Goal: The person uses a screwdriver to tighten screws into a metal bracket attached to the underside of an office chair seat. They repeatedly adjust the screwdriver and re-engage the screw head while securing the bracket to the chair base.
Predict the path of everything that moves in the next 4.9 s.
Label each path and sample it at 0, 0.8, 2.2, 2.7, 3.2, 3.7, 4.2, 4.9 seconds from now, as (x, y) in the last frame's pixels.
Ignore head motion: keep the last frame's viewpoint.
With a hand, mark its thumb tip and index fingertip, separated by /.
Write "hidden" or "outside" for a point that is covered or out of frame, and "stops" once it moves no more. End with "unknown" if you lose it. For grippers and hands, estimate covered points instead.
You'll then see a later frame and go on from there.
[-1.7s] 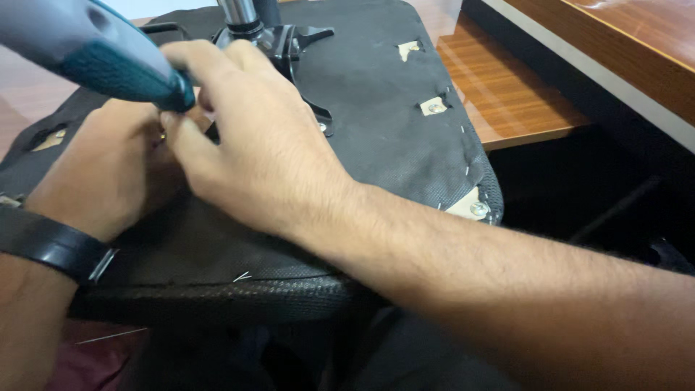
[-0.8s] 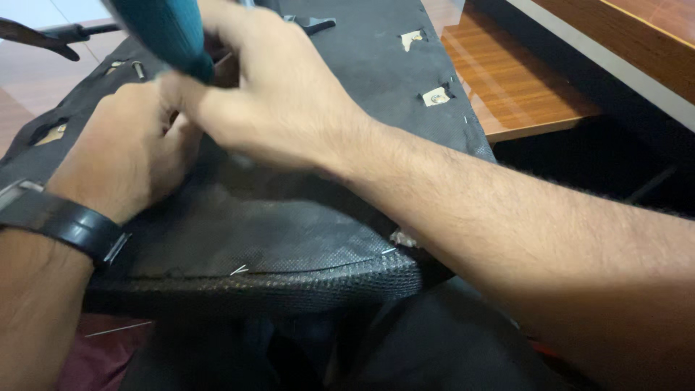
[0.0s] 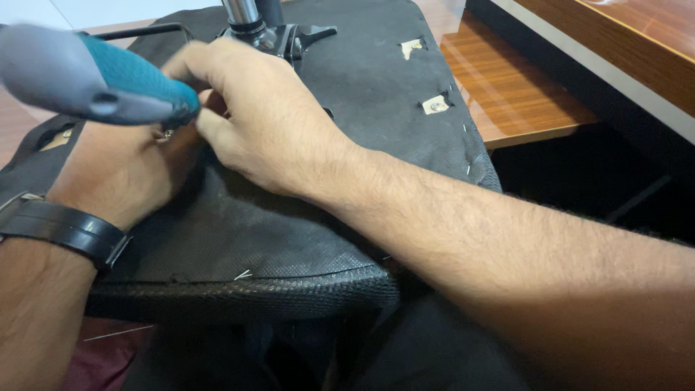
teal and grey screwdriver: (150, 96) (170, 114) (199, 80) (259, 39) (324, 25) (237, 79) (203, 97) (215, 141)
left hand: (204, 115)/(192, 126) (205, 128)/(182, 135) (199, 126)/(206, 110) (257, 116)/(248, 52) (285, 129)/(272, 94) (274, 111)/(266, 123) (260, 131)/(256, 138) (263, 122)/(279, 135)
right hand: (197, 103)/(166, 79) (195, 117)/(183, 106) (199, 114)/(209, 95) (261, 53)/(251, 33) (307, 63)/(309, 60) (261, 108)/(284, 101) (264, 111)/(271, 106) (259, 131)/(249, 117)

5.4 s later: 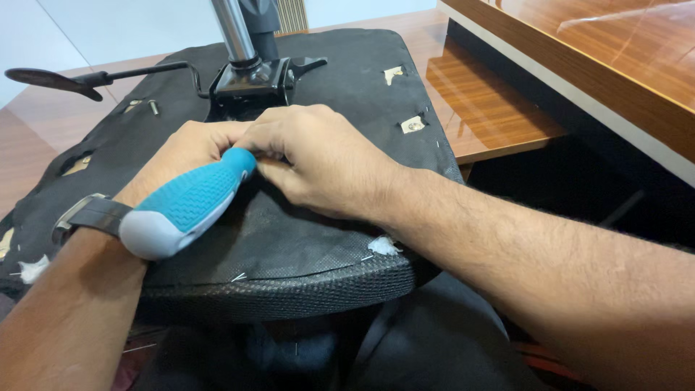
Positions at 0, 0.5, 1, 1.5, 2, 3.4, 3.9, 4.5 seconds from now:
teal and grey screwdriver: (220, 178) (218, 176) (218, 179) (216, 177) (286, 61) (260, 63) (249, 63) (284, 39)
left hand: (248, 156)/(267, 160) (251, 156)/(271, 157) (257, 160)/(267, 163) (253, 157)/(264, 162) (231, 126)/(231, 99) (298, 145)/(301, 141) (307, 142)/(298, 143) (299, 139)/(310, 122)
right hand: (250, 165)/(235, 158) (247, 166)/(235, 157) (239, 166)/(231, 158) (246, 164)/(232, 153) (275, 88)/(281, 93) (280, 106)/(275, 95) (273, 105)/(272, 98) (297, 86)/(281, 82)

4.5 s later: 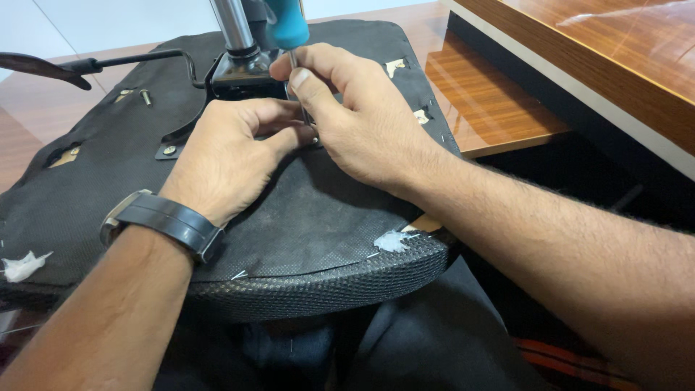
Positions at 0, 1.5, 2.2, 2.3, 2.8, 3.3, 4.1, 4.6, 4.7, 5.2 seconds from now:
teal and grey screwdriver: (288, 27) (257, 45) (285, 50) (296, 49) (253, 57) (291, 31) (292, 38) (314, 36) (304, 38) (289, 36)
left hand: (301, 134)/(312, 116) (296, 134)/(303, 143) (304, 136)/(308, 133) (307, 134)/(307, 135) (305, 132)/(298, 135) (305, 126)/(310, 119) (307, 138)/(302, 126) (303, 144)/(312, 123) (295, 146)/(310, 121) (304, 129)/(307, 119)
right hand: (301, 77)/(283, 73) (287, 99)/(283, 93) (282, 98)/(311, 102) (281, 93)/(319, 100) (276, 104)/(276, 105) (292, 87)/(284, 75) (292, 78)/(301, 69) (298, 70)/(299, 89) (299, 76)/(314, 62) (291, 67)/(278, 67)

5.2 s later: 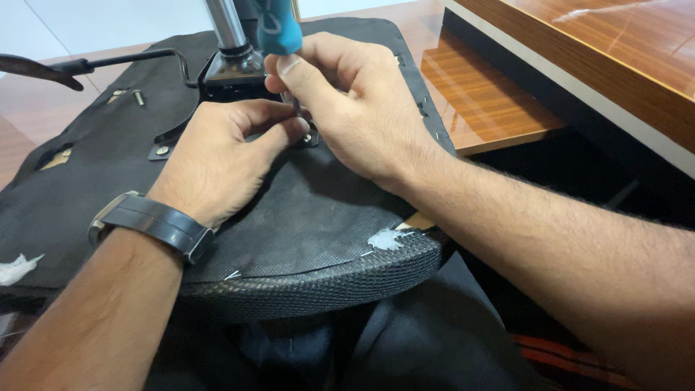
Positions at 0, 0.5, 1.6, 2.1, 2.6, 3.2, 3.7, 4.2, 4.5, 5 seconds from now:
teal and grey screwdriver: (279, 33) (273, 44) (217, 70) (248, 54) (299, 21) (280, 39) (294, 24) (291, 21) (270, 30) (277, 29)
left hand: (297, 128)/(301, 118) (306, 130)/(303, 120) (288, 134)/(294, 127) (297, 144)/(288, 135) (305, 150)/(297, 112) (302, 135)/(292, 127) (310, 150)/(302, 118) (302, 146)/(302, 122) (307, 140)/(297, 120) (307, 143)/(297, 130)
right hand: (282, 64)/(269, 65) (274, 85)/(279, 91) (263, 108)/(257, 101) (268, 97)/(267, 89) (293, 59)/(282, 48) (275, 76)/(282, 69) (289, 63)/(285, 49) (294, 59)/(294, 48) (289, 71)/(287, 66) (281, 67)/(285, 62)

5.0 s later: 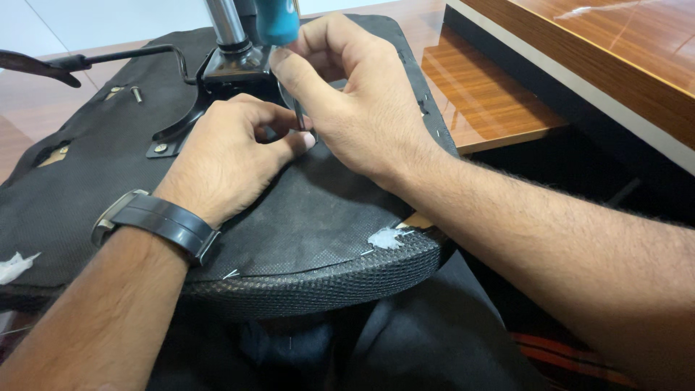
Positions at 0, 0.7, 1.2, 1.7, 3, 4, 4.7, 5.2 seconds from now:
teal and grey screwdriver: (277, 24) (296, 16) (289, 19) (299, 18) (292, 13) (286, 17) (272, 33) (266, 27)
left hand: (307, 139)/(297, 127) (314, 145)/(289, 147) (313, 148)/(298, 140) (311, 143)/(302, 129) (304, 148)/(296, 141) (303, 134)/(305, 124) (295, 136)/(276, 137) (288, 134)/(278, 133)
right hand: (282, 62)/(285, 58) (303, 50)/(286, 59) (290, 60)/(291, 50) (291, 60)/(282, 57) (297, 63)/(292, 57) (291, 72)/(282, 66) (278, 90)/(276, 77) (280, 88)/(270, 76)

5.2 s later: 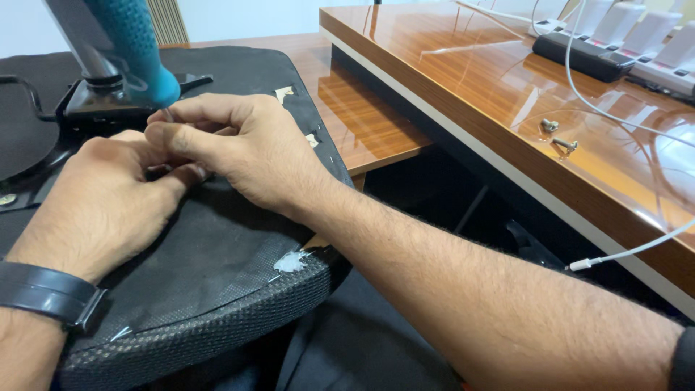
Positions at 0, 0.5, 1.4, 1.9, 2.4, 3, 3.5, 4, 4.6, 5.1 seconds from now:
teal and grey screwdriver: (148, 78) (161, 56) (151, 53) (180, 57) (174, 63) (170, 56) (152, 59) (180, 61) (174, 58) (182, 57)
left hand: (186, 177)/(176, 175) (194, 174)/(180, 174) (207, 173)/(191, 179) (215, 183)/(192, 183) (212, 183)/(188, 171) (208, 188)/(190, 184) (194, 176)/(189, 181) (193, 175)/(191, 178) (176, 182)/(187, 167) (168, 184)/(182, 174)
right hand: (168, 136)/(158, 123) (182, 124)/(163, 111) (176, 116)/(157, 114) (190, 115)/(192, 103) (191, 119)/(170, 104) (183, 118)/(176, 119) (168, 116)/(150, 101) (167, 118)/(159, 103) (171, 119)/(179, 116) (185, 112)/(164, 115)

